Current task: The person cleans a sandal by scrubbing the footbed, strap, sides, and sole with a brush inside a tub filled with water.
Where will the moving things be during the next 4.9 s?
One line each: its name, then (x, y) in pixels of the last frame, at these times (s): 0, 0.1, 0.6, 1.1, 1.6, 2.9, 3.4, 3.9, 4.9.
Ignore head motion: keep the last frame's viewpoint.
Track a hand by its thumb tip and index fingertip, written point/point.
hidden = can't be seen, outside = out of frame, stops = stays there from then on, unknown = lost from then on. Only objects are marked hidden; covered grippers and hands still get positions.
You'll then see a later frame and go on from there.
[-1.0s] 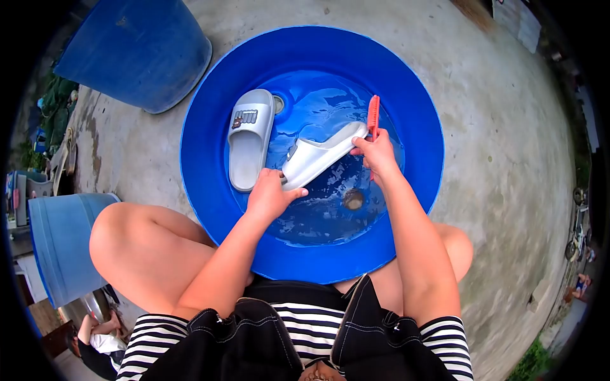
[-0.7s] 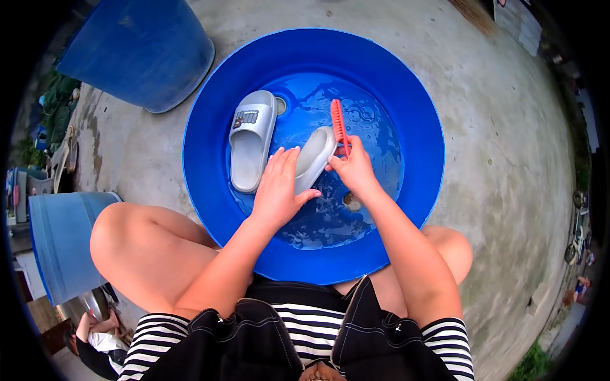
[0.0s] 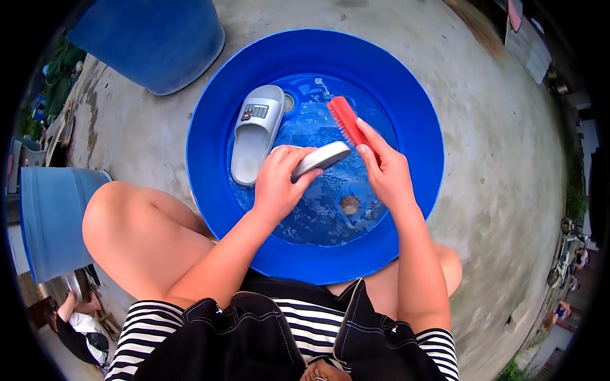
white slide sandal: (315, 160) (310, 160) (295, 175) (295, 139) (300, 134) (253, 135) (247, 125) (250, 121) (294, 173)
red scrub brush: (349, 124) (336, 134) (352, 158) (361, 152) (359, 134) (321, 161) (309, 172) (309, 170) (330, 156)
left hand: (316, 172)/(311, 149) (314, 173)/(310, 154) (320, 184)/(325, 165) (314, 185)/(334, 176) (306, 155)/(283, 153) (296, 159)/(296, 154) (284, 149)/(287, 145) (284, 144)/(287, 142) (285, 211)/(262, 162)
right hand: (358, 146)/(360, 121) (352, 158)/(353, 126) (365, 186)/(366, 155) (351, 170)/(352, 164) (346, 158)/(351, 149) (332, 187)/(327, 164) (323, 198)/(316, 175) (324, 196)/(316, 177) (338, 178)/(337, 156)

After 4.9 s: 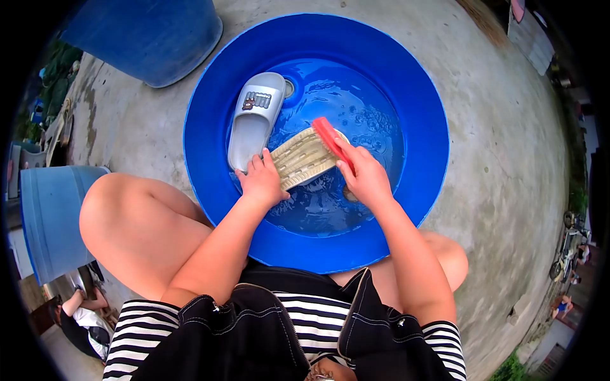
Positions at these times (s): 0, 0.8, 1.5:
red scrub brush: (332, 141) (352, 152) (326, 144)
left hand: (287, 199)/(263, 149) (294, 195)/(275, 144) (297, 197)/(272, 146)
right hand: (340, 164)/(339, 141) (358, 170)/(357, 153) (334, 161)/(331, 144)

